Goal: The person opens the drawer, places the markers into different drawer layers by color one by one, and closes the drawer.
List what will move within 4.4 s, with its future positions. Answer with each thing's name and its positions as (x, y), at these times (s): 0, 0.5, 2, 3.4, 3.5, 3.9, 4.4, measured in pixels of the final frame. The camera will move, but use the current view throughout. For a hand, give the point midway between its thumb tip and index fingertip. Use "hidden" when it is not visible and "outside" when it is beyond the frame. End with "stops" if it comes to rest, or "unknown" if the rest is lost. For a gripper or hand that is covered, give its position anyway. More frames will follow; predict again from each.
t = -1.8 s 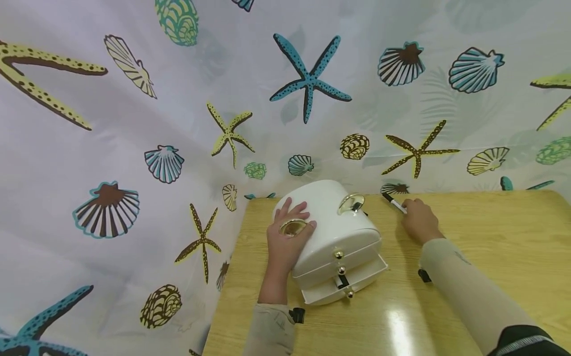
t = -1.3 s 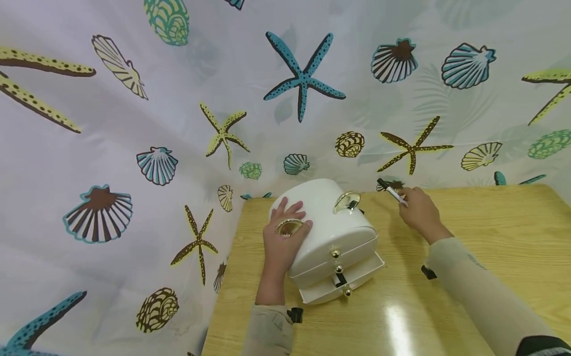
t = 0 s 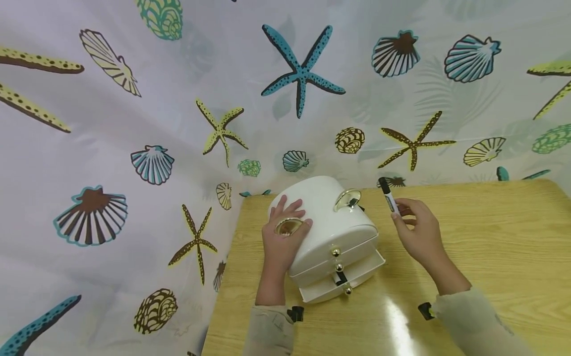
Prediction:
white marker with black cap: (389, 198) (392, 203) (382, 225) (333, 278) stops
right hand: (389, 207) (389, 213) (377, 232) (375, 236) (376, 234) (381, 227) (381, 224)

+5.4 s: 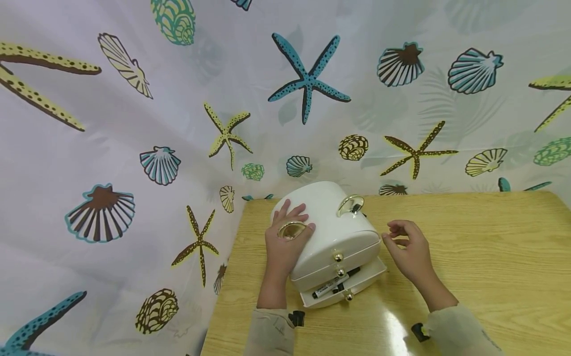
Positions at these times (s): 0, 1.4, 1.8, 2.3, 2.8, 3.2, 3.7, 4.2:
right hand: (383, 228) (376, 226) (376, 225) (377, 222) (374, 218) (372, 216) (370, 213) (369, 212)

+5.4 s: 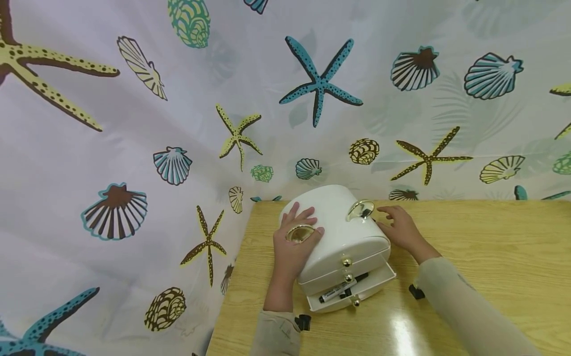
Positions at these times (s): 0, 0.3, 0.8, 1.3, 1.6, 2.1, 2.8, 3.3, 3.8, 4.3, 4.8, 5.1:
white marker with black cap: hidden hidden hidden hidden hidden hidden hidden (372, 218) (380, 216) (393, 222) (397, 229) (400, 236)
right hand: (374, 213) (373, 214) (372, 217) (369, 218) (368, 219) (366, 216) (365, 216) (374, 219) (392, 224) (403, 235) (408, 244) (410, 251)

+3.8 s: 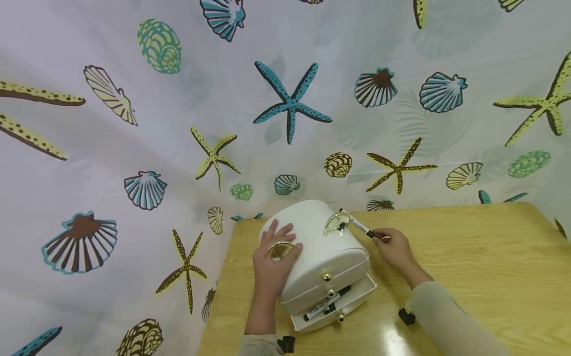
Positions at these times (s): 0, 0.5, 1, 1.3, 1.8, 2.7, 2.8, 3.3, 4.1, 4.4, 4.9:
white marker with black cap: (359, 224) (370, 230) (374, 237) (377, 243) (363, 271) (341, 292) (340, 292) hidden hidden hidden hidden
right hand: (370, 232) (381, 243) (385, 250) (387, 257) (377, 275) (360, 284) (360, 281) (364, 296) (340, 311) (339, 309) unknown

